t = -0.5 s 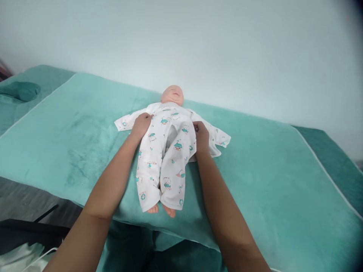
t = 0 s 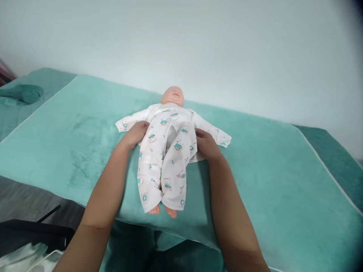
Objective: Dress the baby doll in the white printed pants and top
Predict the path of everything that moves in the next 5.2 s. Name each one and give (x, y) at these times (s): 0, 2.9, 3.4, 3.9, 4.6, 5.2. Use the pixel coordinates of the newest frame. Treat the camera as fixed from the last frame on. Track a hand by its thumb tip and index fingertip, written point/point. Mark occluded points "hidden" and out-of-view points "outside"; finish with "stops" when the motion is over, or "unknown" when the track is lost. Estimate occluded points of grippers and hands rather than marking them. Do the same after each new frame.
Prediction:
left hand: (150, 129)/(152, 130) (161, 129)/(158, 124) (159, 125)/(157, 121) unknown
right hand: (186, 137)/(186, 134) (184, 132)/(184, 130) (185, 132)/(185, 133) (184, 129)/(181, 129) (187, 129)/(183, 126) (191, 127)/(189, 124)

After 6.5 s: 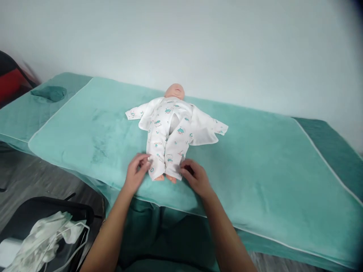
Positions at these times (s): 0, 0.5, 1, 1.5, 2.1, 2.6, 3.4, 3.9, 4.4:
white printed pants: (168, 140) (168, 141) (163, 152) (168, 144) (171, 144) (171, 143) (172, 145) (171, 147) (165, 151)
left hand: (151, 162)/(153, 156) (160, 178)/(161, 174) (149, 183)/(151, 181) (148, 138)/(149, 131) (154, 139)/(154, 142) (159, 144)/(164, 139) (154, 138)/(159, 132) (150, 137)/(153, 134) (140, 129)/(137, 124)
right hand: (180, 167)/(181, 166) (175, 178)/(177, 178) (184, 192)/(186, 193) (189, 148)/(184, 142) (189, 143)/(185, 145) (179, 143)/(178, 139) (182, 151)/(176, 148) (183, 145)/(179, 140) (204, 142)/(204, 140)

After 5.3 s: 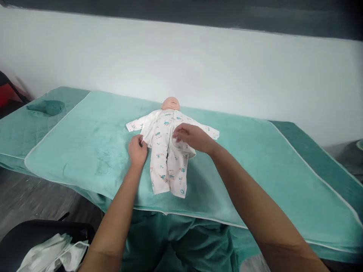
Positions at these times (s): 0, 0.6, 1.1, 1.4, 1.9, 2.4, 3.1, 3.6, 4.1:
white printed top: (171, 125) (170, 126) (171, 128) (174, 129) (172, 131) (173, 135) stops
left hand: (142, 143)/(142, 137) (147, 145)/(150, 144) (146, 142)/(148, 139) (157, 141)/(165, 140) (160, 123)/(164, 120) (173, 109)/(174, 111) (174, 107)/(173, 106) stops
right hand: (175, 135)/(174, 136) (151, 124)/(146, 127) (163, 113)/(163, 116) (178, 110)/(174, 112) (174, 113)/(179, 113) (178, 107)/(177, 110) (176, 108)/(175, 109) (173, 113)/(175, 110) (171, 112)/(173, 106)

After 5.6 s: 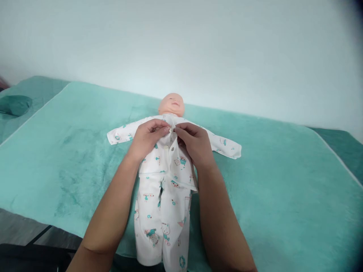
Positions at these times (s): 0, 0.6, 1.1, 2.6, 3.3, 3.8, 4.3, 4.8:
left hand: (170, 129)/(170, 127) (170, 130)/(168, 128) (172, 131)/(168, 129) (164, 137)/(164, 138) (167, 148)/(166, 147) (170, 150)/(170, 148) (172, 153)/(169, 149) (169, 151)/(170, 146)
right hand: (175, 129)/(174, 133) (174, 129)/(173, 133) (175, 130)/(171, 132) (169, 142)/(180, 150) (179, 153)/(178, 155) (173, 151)/(174, 150) (172, 155)/(175, 148) (173, 154)/(174, 147)

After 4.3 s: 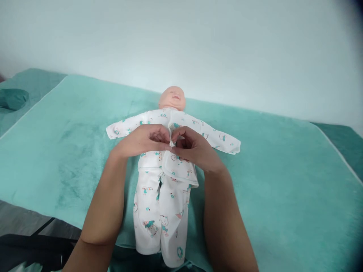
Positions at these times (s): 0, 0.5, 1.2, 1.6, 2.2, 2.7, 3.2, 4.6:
white printed top: (170, 141) (166, 141) (166, 140) (166, 141) (166, 140) (167, 140) (168, 139) (167, 164)
left hand: (171, 147)/(169, 143) (168, 145)/(169, 140) (168, 142)/(168, 139) (169, 140)/(169, 138) (170, 140)/(170, 135) (171, 139)/(170, 135) (170, 137)/(170, 135) (139, 173)/(142, 170)
right hand: (170, 149)/(174, 142) (172, 148)/(174, 141) (171, 145)/(174, 140) (171, 143)/(173, 140) (171, 142)/(174, 138) (172, 138)/(174, 137) (169, 139)/(174, 137) (187, 188)/(183, 182)

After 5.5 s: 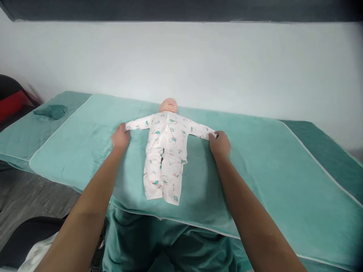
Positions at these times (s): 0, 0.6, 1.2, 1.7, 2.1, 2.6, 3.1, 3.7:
white printed pants: (163, 176) (163, 176) (163, 172) (164, 173) (164, 176) (164, 174) (166, 164) (166, 163)
white printed top: (168, 133) (169, 131) (167, 135) (167, 135) (167, 135) (169, 133) (170, 125) (169, 127)
left hand: (128, 130)/(126, 124) (123, 131)/(123, 123) (159, 198)/(159, 186) (153, 195)/(154, 189) (141, 182)/(145, 184) (161, 156)/(153, 139) (162, 144)/(156, 129) (161, 159)/(156, 146)
right hand: (211, 135)/(214, 133) (216, 135)/(219, 131) (169, 204)/(173, 199) (183, 210)/(182, 211) (185, 190)/(186, 193) (183, 142)/(181, 139) (178, 143)/(183, 132) (179, 147)/(184, 137)

